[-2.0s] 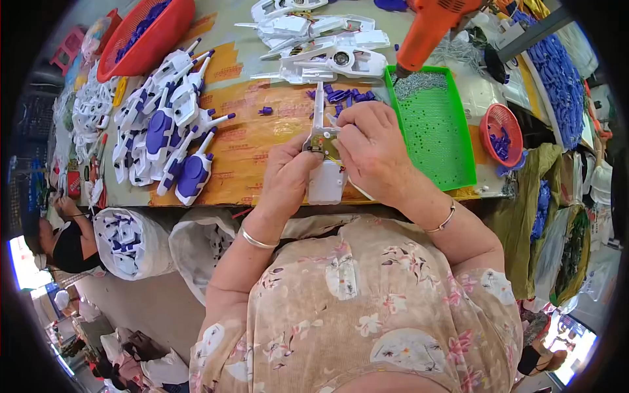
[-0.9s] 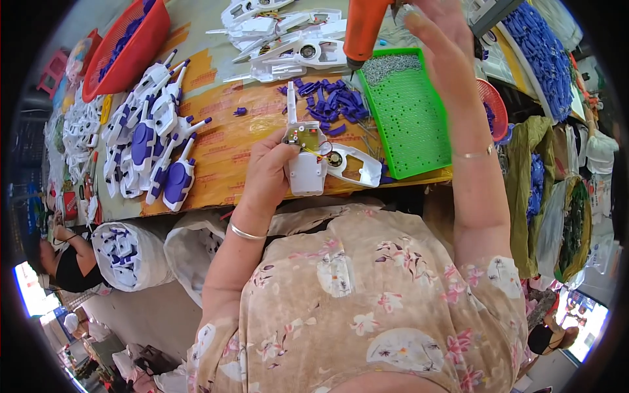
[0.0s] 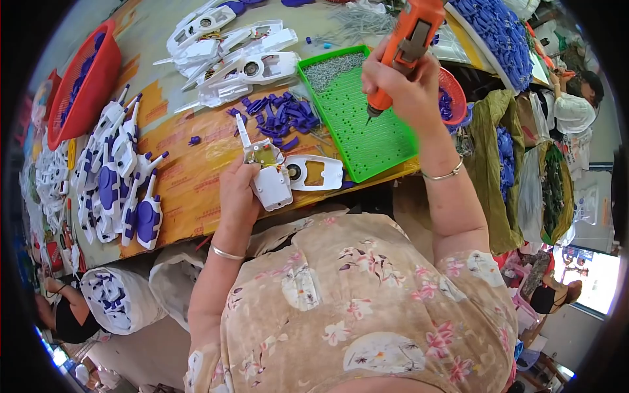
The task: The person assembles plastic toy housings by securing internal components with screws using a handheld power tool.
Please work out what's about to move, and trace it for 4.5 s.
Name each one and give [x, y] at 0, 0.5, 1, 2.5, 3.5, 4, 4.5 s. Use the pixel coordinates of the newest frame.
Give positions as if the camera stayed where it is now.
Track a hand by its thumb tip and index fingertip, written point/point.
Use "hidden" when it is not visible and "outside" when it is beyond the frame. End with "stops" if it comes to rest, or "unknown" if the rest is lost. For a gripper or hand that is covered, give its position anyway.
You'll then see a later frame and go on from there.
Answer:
orange electric screwdriver: [405, 47] [400, 57] [401, 58] [316, 93] [301, 100] [307, 17] [307, 17]
right hand: [363, 71]/[372, 69] [359, 70]/[361, 74] [356, 71]/[365, 76] [251, 159]/[268, 116] [247, 147]/[266, 142] [316, 99]/[348, 54] [268, 164]/[264, 149]

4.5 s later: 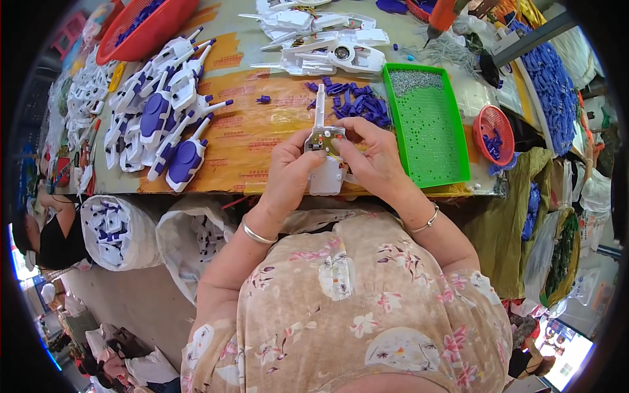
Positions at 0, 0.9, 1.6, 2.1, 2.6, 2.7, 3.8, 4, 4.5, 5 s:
white toy housing with circuit board: [325, 155] [327, 161] [328, 164] [330, 165] [329, 167] [330, 167] [328, 169] stops
left hand: [321, 152]/[330, 134] [322, 157]/[319, 131] [319, 155]/[320, 141] [319, 150]/[318, 136] [319, 147]/[316, 137] [319, 148]/[317, 138] [316, 153]/[318, 140] [317, 151]/[318, 143] [317, 158]/[326, 147] [312, 157]/[319, 153]
right hand: [337, 144]/[337, 129] [339, 148]/[338, 135] [339, 151]/[335, 137] [339, 153]/[335, 138] [338, 155]/[335, 137] [338, 156]/[335, 138] [336, 159]/[332, 141] [336, 158]/[333, 140] [336, 159]/[331, 143] [337, 159]/[331, 146]

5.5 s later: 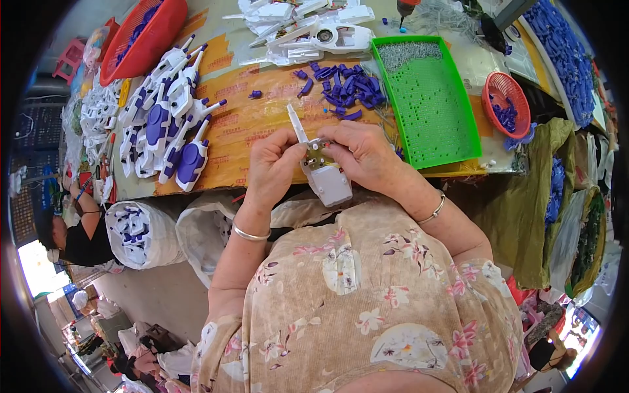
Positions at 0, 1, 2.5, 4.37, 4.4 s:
orange electric screwdriver: [407, 5] [407, 5] [407, 5] [443, 21] [445, 23]
left hand: [303, 145]/[307, 146] [292, 142]/[300, 136] [308, 139]/[319, 139] [306, 141]/[314, 150] [304, 139]/[312, 148]
right hand: [328, 148]/[322, 137] [316, 86]/[315, 82] [316, 132]/[328, 132] [418, 42]/[387, 4] [428, 44]/[391, 4]

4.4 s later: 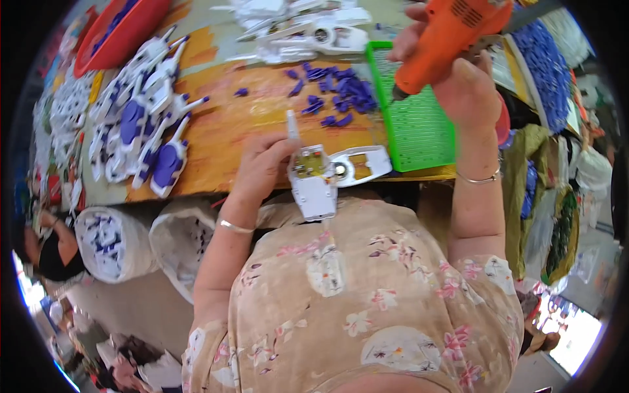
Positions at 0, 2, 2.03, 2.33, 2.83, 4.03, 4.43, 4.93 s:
white toy housing with circuit board: [312, 178] [321, 167] [321, 167] [322, 166] [324, 165] [319, 165] [316, 165] [296, 149]
orange electric screwdriver: [447, 37] [431, 63] [417, 62] [388, 55] [379, 52] [411, 21] outside outside
left hand: [292, 141]/[299, 151] [301, 131]/[306, 136] [301, 131]/[306, 136] [304, 131]/[309, 136] [305, 131]/[312, 133] [303, 135]/[314, 133] [315, 163]/[318, 128] [292, 142]/[296, 120]
right hand: [444, 60]/[410, 16] [344, 101]/[357, 82] [324, 104]/[345, 84] [292, 97]/[319, 76] [295, 89]/[314, 72] [373, 61]/[381, 13] [337, 114]/[330, 101] [337, 116]/[336, 108]

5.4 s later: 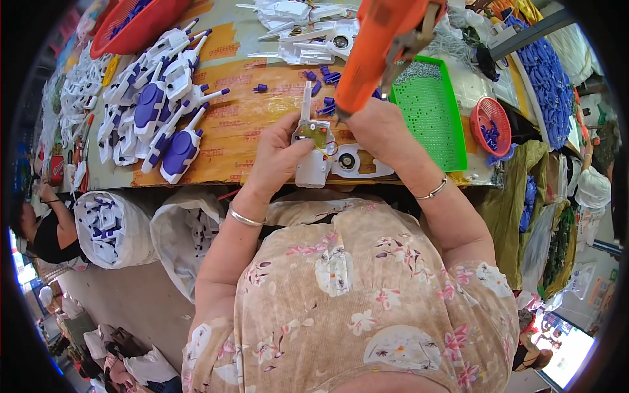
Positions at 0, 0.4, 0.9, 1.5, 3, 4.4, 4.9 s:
white toy housing with circuit board: [313, 148] [300, 141] [318, 157] [320, 158] [295, 148] [314, 150] [314, 146]
white toy cover with round speaker: [356, 161] [356, 161] [356, 161] [356, 161] [370, 156] [326, 136] [344, 129]
purple plastic trigger piece: hidden [388, 119] [345, 133] [342, 134] [311, 117] [313, 106] [309, 106]
left hand: [313, 141]/[316, 114] [302, 133]/[309, 116] [326, 146]/[332, 131] [327, 150]/[334, 130] [298, 154]/[308, 123] [316, 134]/[317, 117] [326, 139]/[325, 120]
right hand: [355, 119]/[353, 113] [391, 126]/[392, 120] [351, 130]/[342, 123] [348, 134]/[338, 126] [381, 135]/[371, 137] [334, 165]/[331, 123] [356, 134]/[339, 135]

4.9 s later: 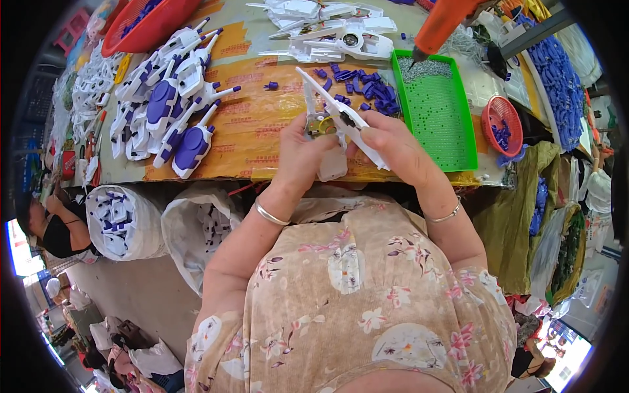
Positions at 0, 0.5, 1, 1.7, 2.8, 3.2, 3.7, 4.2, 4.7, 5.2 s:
white toy housing with circuit board: [324, 142] [318, 139] [321, 140] [331, 154] [333, 149] [332, 151] [331, 150] [369, 126] [367, 127] [354, 129]
white toy cover with round speaker: [352, 126] [339, 151] [341, 164] [357, 130] [341, 140] [341, 141] [342, 141] [381, 118] [380, 121] [367, 120]
purple plastic trigger piece: [319, 103] [315, 104] [323, 111] [333, 118] [323, 108] [324, 110] [324, 112] hidden hidden hidden
left hand: [336, 135]/[335, 117] [309, 129]/[320, 119] [326, 124]/[328, 119] [340, 148]/[340, 130] [336, 136]/[328, 114] [326, 147]/[322, 109] [321, 151]/[321, 111] [300, 110]/[305, 100] [323, 85]/[321, 79] [332, 135]/[334, 121]
right hand: [365, 131]/[349, 131] [346, 176]/[352, 133] [348, 188]/[352, 145] [358, 143]/[353, 137] [332, 170]/[356, 119] [335, 170]/[357, 120] [336, 168]/[355, 120] [367, 148]/[390, 107] [366, 149]/[389, 111] [357, 151]/[377, 106]

